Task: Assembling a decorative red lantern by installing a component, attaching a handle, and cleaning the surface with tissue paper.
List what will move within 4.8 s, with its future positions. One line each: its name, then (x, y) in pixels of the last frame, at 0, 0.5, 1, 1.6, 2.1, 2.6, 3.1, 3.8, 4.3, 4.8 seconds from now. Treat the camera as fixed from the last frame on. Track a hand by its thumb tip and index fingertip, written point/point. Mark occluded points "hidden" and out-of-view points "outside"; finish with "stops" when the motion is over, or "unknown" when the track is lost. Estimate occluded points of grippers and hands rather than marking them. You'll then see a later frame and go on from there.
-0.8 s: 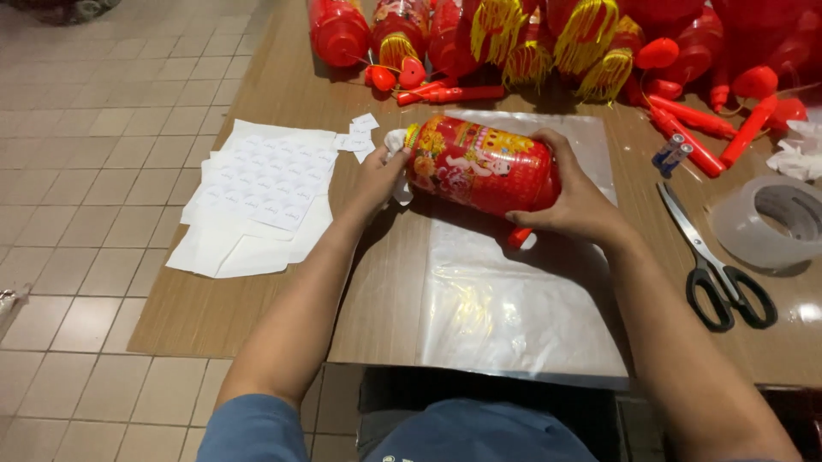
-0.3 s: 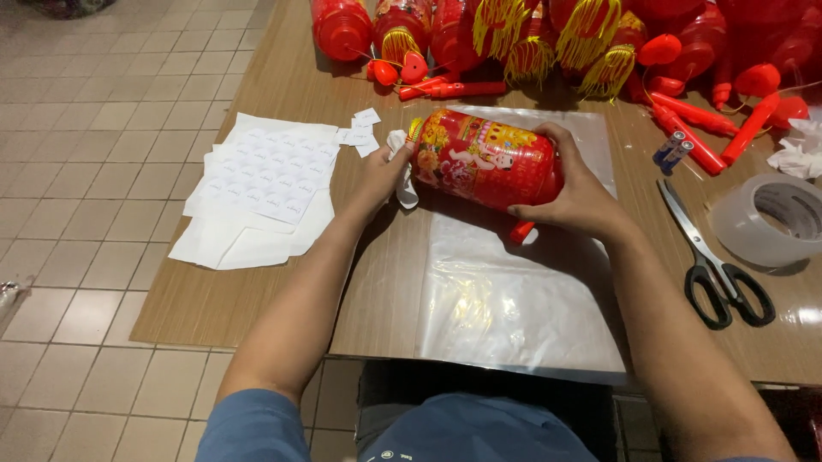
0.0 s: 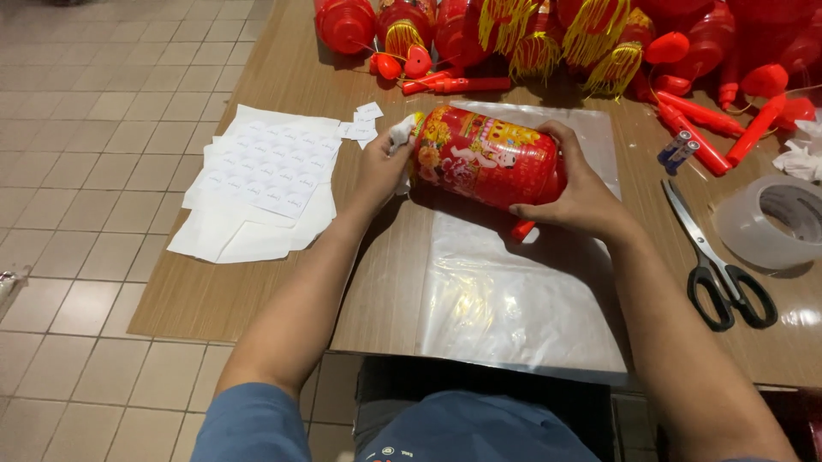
red decorated lantern: (488, 158) (489, 154) (487, 155) (490, 155) (491, 150) (541, 83) (531, 104) (561, 88) (583, 78) (470, 166)
white tissue paper: (402, 141) (402, 148) (401, 148) (402, 154) (394, 146) (516, 167) (505, 141) (471, 207) (438, 161) (356, 154)
left hand: (420, 141)/(417, 130) (424, 135)/(423, 142) (418, 135)/(417, 141) (416, 136)/(417, 146) (418, 134)/(411, 142) (504, 216)/(525, 193) (512, 206)/(524, 190) (480, 180)/(483, 172) (415, 143)/(415, 138) (417, 166)/(402, 127)
right hand: (515, 223)/(538, 131) (514, 220)/(539, 127) (514, 222)/(538, 128) (515, 219)/(541, 128) (516, 211)/(548, 119) (589, 125)/(534, 121) (574, 125)/(507, 135) (516, 158)/(515, 125) (540, 162)/(591, 97) (515, 237)/(520, 139)

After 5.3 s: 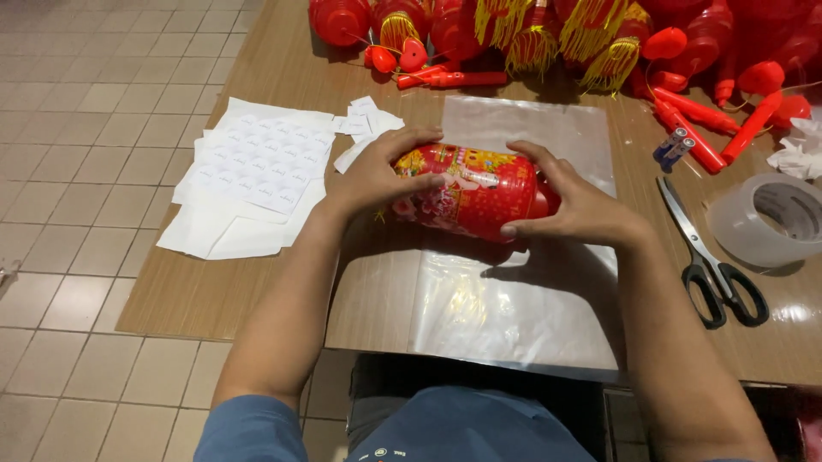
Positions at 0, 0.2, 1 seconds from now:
red decorated lantern: (467, 191) (470, 198) (471, 209)
left hand: (443, 185)/(442, 138) (443, 198)/(442, 148) (437, 218)/(445, 150)
right hand: (499, 242)/(507, 147) (552, 158)/(545, 134) (523, 171)/(516, 155)

